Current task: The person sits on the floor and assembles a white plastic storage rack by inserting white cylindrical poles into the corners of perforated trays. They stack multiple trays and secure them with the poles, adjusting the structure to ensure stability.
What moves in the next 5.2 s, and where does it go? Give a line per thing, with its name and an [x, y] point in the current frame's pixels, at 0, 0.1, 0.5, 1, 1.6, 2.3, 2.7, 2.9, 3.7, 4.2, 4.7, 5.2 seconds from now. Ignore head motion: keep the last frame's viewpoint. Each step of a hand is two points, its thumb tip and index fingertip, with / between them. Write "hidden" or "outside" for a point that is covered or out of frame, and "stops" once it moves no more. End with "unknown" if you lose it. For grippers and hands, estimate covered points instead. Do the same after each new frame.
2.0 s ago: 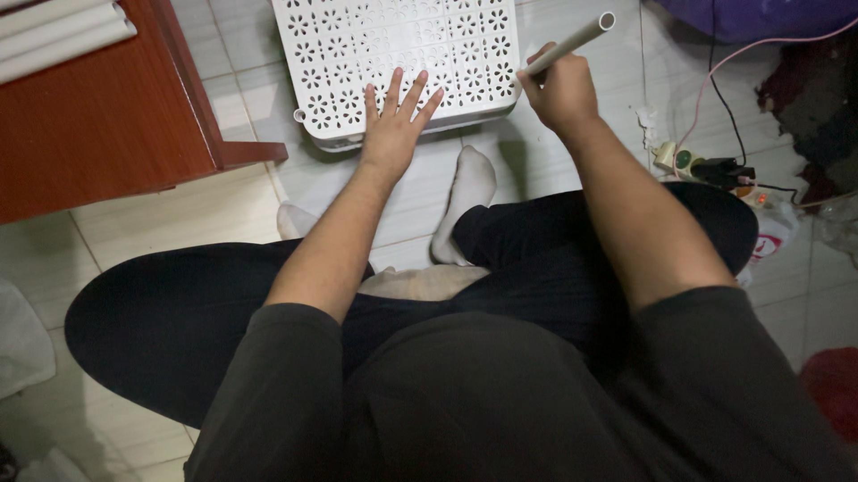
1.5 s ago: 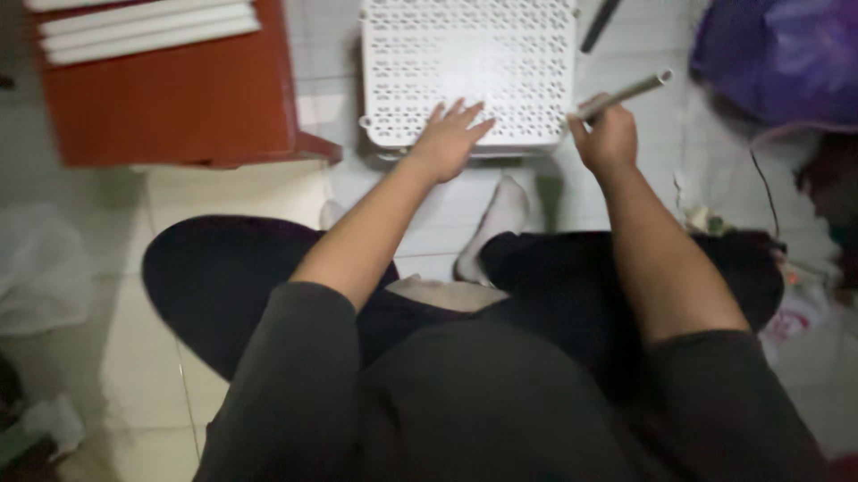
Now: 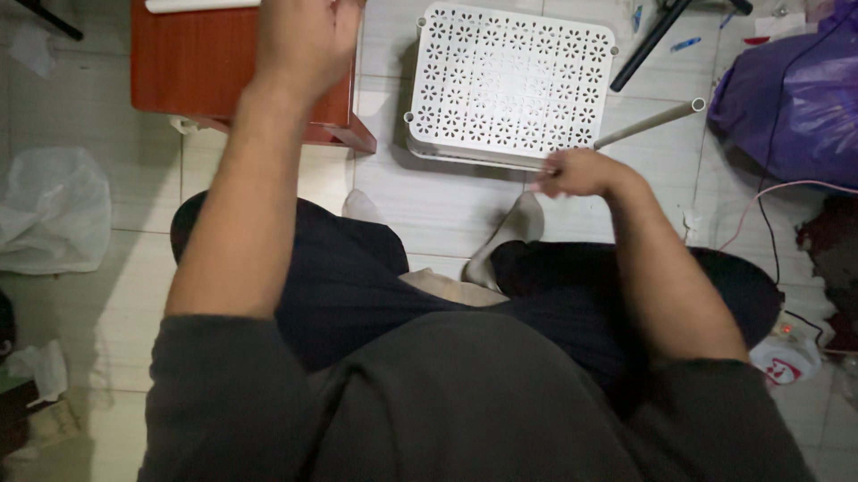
white perforated tray: [511, 84] [511, 84] [511, 89] [521, 101] [527, 100] [528, 99] [517, 92] [518, 96] [511, 108] [509, 112] [502, 111] [501, 112]
white plastic pole: hidden [397, 26] [412, 94] [419, 109] [416, 109] [420, 110] [408, 105] [409, 129] stops
white plastic pole: [201, 4] [201, 4] [201, 4] [201, 4] [201, 4] [201, 4] [201, 4] [201, 4] [271, 40] [450, 22] [499, 162] [491, 130]
right hand: [540, 190]/[547, 188] [513, 175]/[520, 155] [428, 141]/[425, 112] [423, 129]/[425, 115] [424, 129]/[420, 115] [422, 133]/[423, 124] [472, 141]/[475, 105] [515, 150]/[540, 105] [509, 195]/[535, 116] [510, 193]/[533, 116] [508, 187]/[531, 125] [513, 156]/[522, 150]

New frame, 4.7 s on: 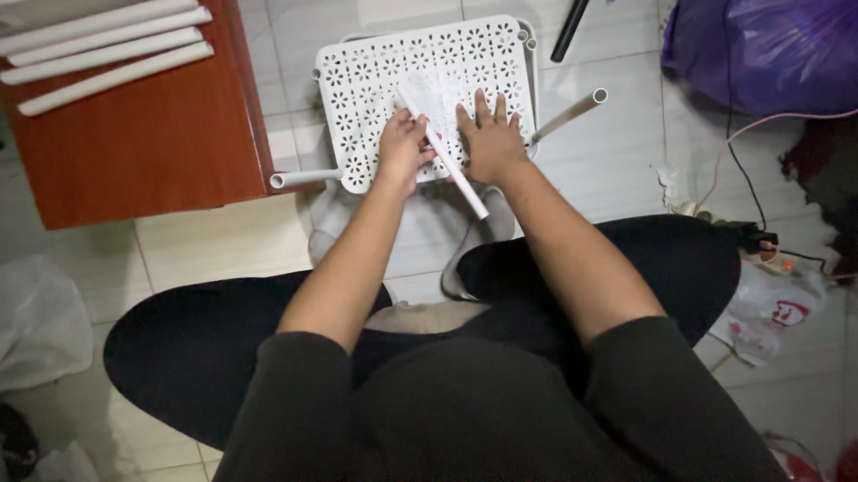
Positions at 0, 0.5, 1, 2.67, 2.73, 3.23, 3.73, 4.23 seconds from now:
white plastic pole: [442, 151] [425, 120] [439, 93] [534, 16] [528, 18] [534, 18] [540, 19] [544, 19]
left hand: [422, 118]/[418, 110] [417, 112]/[407, 104] [430, 188]/[460, 167] [420, 171]/[465, 144] stops
right hand: [453, 180]/[462, 108] [448, 149]/[459, 137] [459, 127]/[469, 123] [584, 7]/[575, 17] [584, 7]/[575, 17] unknown

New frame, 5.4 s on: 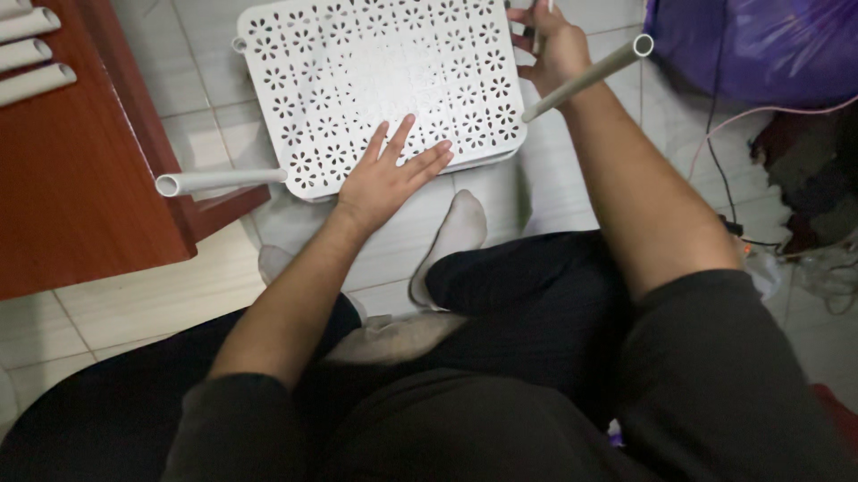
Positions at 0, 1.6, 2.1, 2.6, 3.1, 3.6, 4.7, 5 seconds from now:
white plastic pole: [539, 27] hidden hidden hidden outside stops
white plastic pole: [36, 83] [36, 83] [36, 83] [36, 83] [36, 83] [36, 83] [21, 67] [138, 32]
left hand: [414, 176]/[449, 151] [453, 168]/[447, 104] [455, 173]/[447, 109] [455, 175]/[446, 112] [461, 174]/[465, 111] unknown
right hand: [538, 4]/[519, 7] outside/[543, 7] unknown

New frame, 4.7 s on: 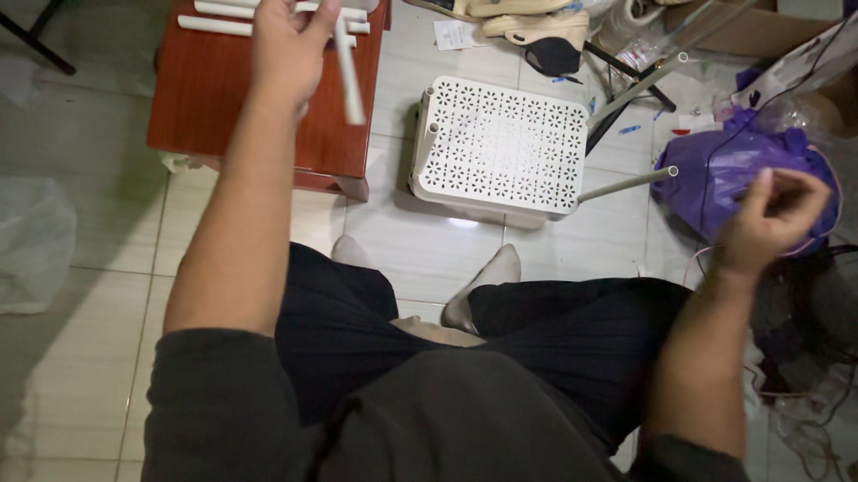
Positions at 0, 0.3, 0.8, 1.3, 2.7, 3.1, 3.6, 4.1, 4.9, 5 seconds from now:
white perforated tray: [503, 147] [503, 147] [503, 147] [498, 141] [502, 151] [502, 150] [514, 166] [512, 166] [546, 133] [552, 130]
white plastic pole: [627, 185] [627, 185] [627, 185] [627, 185] [627, 185] [627, 185] [627, 185] [627, 185] [730, 143] [746, 132]
white plastic pole: [425, 151] [425, 151] [425, 151] [425, 151] [425, 151] [425, 151] [425, 151] [425, 151] [495, 117] [491, 78]
white plastic pole: [637, 88] [637, 88] [637, 88] [637, 88] [637, 88] [637, 88] [637, 88] [637, 88] [657, 76] [667, 69]
white plastic pole: [345, 60] [408, 65] [446, 78] [499, 75] [444, 99] [443, 101] [434, 107] [434, 107] [445, 25] [440, 11]
left hand: [339, 0]/outside [390, 29]/[378, 11] [416, 65]/[414, 43] [411, 151]/[426, 118] [427, 116]/[417, 100] [427, 115]/[417, 103] [425, 155]/[419, 142] [435, 180]/[418, 175] [463, 131]/[468, 124] [463, 117]/[476, 115]
right hand: [748, 180]/[764, 178] [532, 162]/[537, 136] [447, 137]/[447, 124] [457, 105]/[460, 93] [422, 94]/[418, 87] [420, 98]/[419, 90] [500, 166]/[499, 135] [497, 209]/[511, 170] [569, 211]/[552, 158] [596, 204]/[589, 157]

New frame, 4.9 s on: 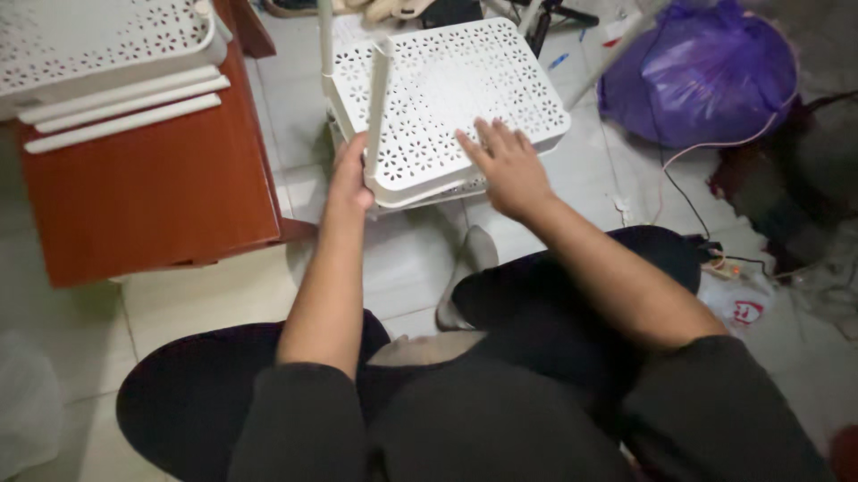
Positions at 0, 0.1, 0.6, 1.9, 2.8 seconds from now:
white perforated tray: [449, 107] [451, 103] [470, 119] [441, 97] [440, 94]
white plastic pole: [610, 60] [615, 45] [636, 33] hidden hidden
white plastic pole: [378, 114] [350, 79] [297, 54] hidden hidden
white plastic pole: [531, 16] [534, 6] [554, 13] hidden [535, 131]
white plastic pole: [326, 35] [313, 23] [306, 15] hidden hidden
left hand: [369, 134]/[377, 124] [361, 121]/[378, 113] [320, 106]/[355, 107] [293, 113]/[288, 119] [349, 143]/[282, 83]
right hand: [497, 175]/[460, 131] [516, 160]/[490, 118] [554, 125]/[536, 99] [648, 53]/[692, 3] [583, 85]/[587, 57]

